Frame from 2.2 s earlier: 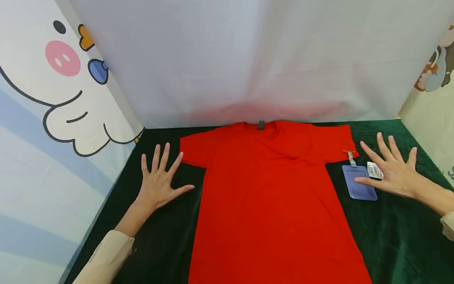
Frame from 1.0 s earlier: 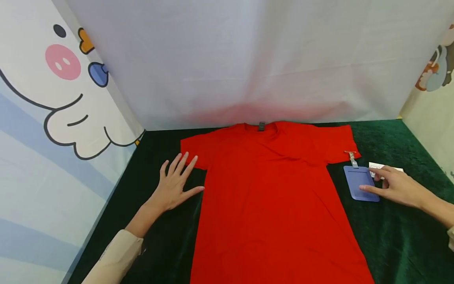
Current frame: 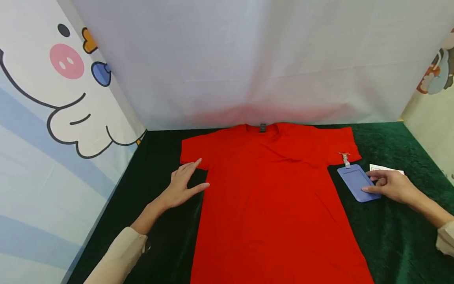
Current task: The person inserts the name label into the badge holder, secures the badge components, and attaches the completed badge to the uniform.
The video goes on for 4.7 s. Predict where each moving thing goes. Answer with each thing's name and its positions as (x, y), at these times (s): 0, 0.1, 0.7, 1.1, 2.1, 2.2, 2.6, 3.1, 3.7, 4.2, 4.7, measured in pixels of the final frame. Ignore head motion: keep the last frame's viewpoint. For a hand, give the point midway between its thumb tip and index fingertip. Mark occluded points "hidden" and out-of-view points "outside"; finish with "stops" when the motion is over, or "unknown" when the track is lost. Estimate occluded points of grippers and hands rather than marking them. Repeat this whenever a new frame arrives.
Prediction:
blue badge holder frame with clear window: (359, 183) (358, 183) (359, 181) (361, 173) (308, 167) (304, 169) (293, 172) (281, 170) (265, 175) (258, 183) (252, 183)
metal badge pin with clear strap: (345, 159) (340, 160) (338, 161) (339, 157) (286, 149) (281, 151) (271, 151) (265, 147) (268, 146) (275, 164) (271, 175)
right hand: (355, 179) (355, 179) (355, 177) (358, 170) (308, 165) (304, 167) (292, 170) (280, 171) (277, 176) (276, 155) (269, 172)

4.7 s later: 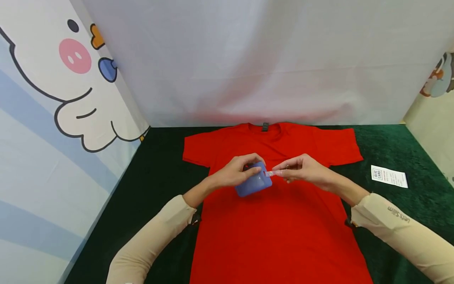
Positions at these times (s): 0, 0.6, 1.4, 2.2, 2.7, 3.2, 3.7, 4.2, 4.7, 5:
blue badge holder frame with clear window: (254, 181) (255, 175) (256, 164) (264, 162) (270, 163) (267, 167) (268, 169) (269, 172) (269, 175) (263, 173)
left hand: (258, 167) (259, 163) (257, 173) (256, 176) (257, 178) (255, 174) (257, 175) (259, 168) stops
right hand: (271, 171) (270, 171) (263, 171) (261, 177) (260, 177) (265, 176) (267, 175) (269, 175) (271, 175) (276, 172)

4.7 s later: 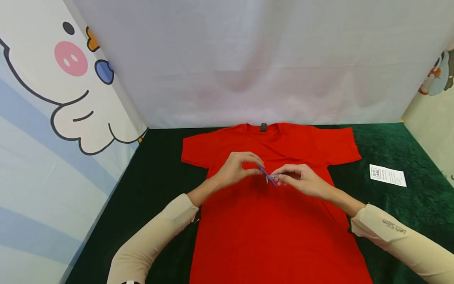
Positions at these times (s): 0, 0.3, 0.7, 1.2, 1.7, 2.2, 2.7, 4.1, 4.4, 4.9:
blue badge holder frame with clear window: (267, 175) (261, 173) (259, 175) (257, 177) (254, 175) (256, 175) (256, 175) (260, 159) (264, 164) (262, 166)
metal badge pin with clear strap: (274, 177) (280, 173) (281, 169) (285, 162) (301, 147) (313, 148) (315, 152) (318, 151) stops
left hand: (258, 169) (255, 168) (254, 169) (253, 169) (249, 166) (248, 165) (247, 164) (253, 160) (256, 166) (260, 175)
right hand: (270, 176) (274, 172) (277, 170) (283, 162) (298, 148) (307, 149) (310, 152) (275, 161) (271, 161) (271, 164)

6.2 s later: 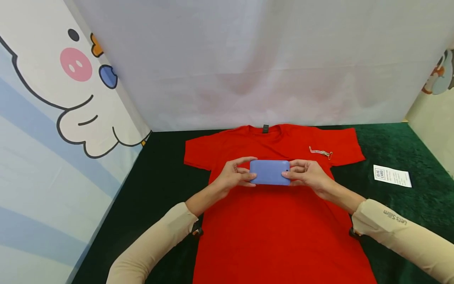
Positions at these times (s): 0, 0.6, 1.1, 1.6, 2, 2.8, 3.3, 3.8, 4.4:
blue badge holder frame with clear window: (270, 172) (269, 172) (272, 169) (272, 170) (273, 170) (254, 169) (254, 170) (256, 172) (258, 173)
blue badge holder back cover: (270, 172) (274, 172) (277, 169) (279, 170) (281, 170) (313, 171) (315, 174) stops
left hand: (252, 165) (252, 164) (254, 162) (254, 164) (254, 162) (236, 162) (236, 163) (238, 164) (240, 164)
right hand: (278, 169) (281, 168) (288, 162) (290, 162) (293, 162) (321, 164) (322, 168) (324, 169) (390, 170)

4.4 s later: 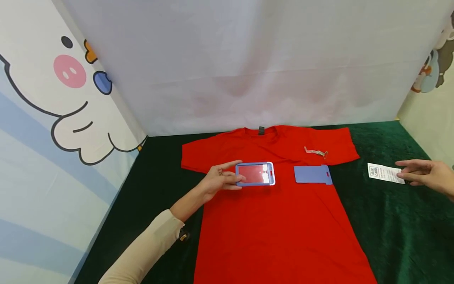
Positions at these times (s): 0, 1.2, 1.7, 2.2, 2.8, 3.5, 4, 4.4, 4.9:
white printed name label: (386, 174) hidden hidden hidden (348, 171) (361, 184) (360, 183) (360, 182) (357, 177)

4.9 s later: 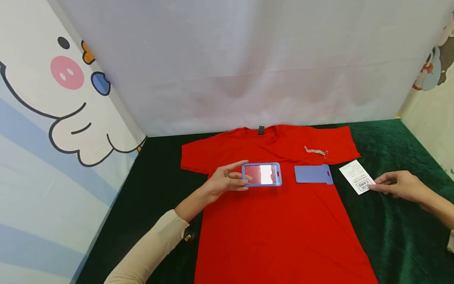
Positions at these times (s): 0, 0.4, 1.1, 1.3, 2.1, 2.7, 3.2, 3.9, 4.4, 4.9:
blue badge holder frame with clear window: (262, 174) (261, 175) (263, 175) (263, 176) (266, 175) (269, 175) (271, 175) (273, 174) (272, 174) (268, 173)
white printed name label: (358, 177) (360, 172) (337, 167) (327, 167) (292, 171) (282, 174) (275, 174) (274, 173) (270, 174) (266, 173)
right hand: (363, 185) (362, 171) (337, 162) (329, 162) (296, 162) (286, 166) (280, 165) (282, 166) (280, 166) (302, 161)

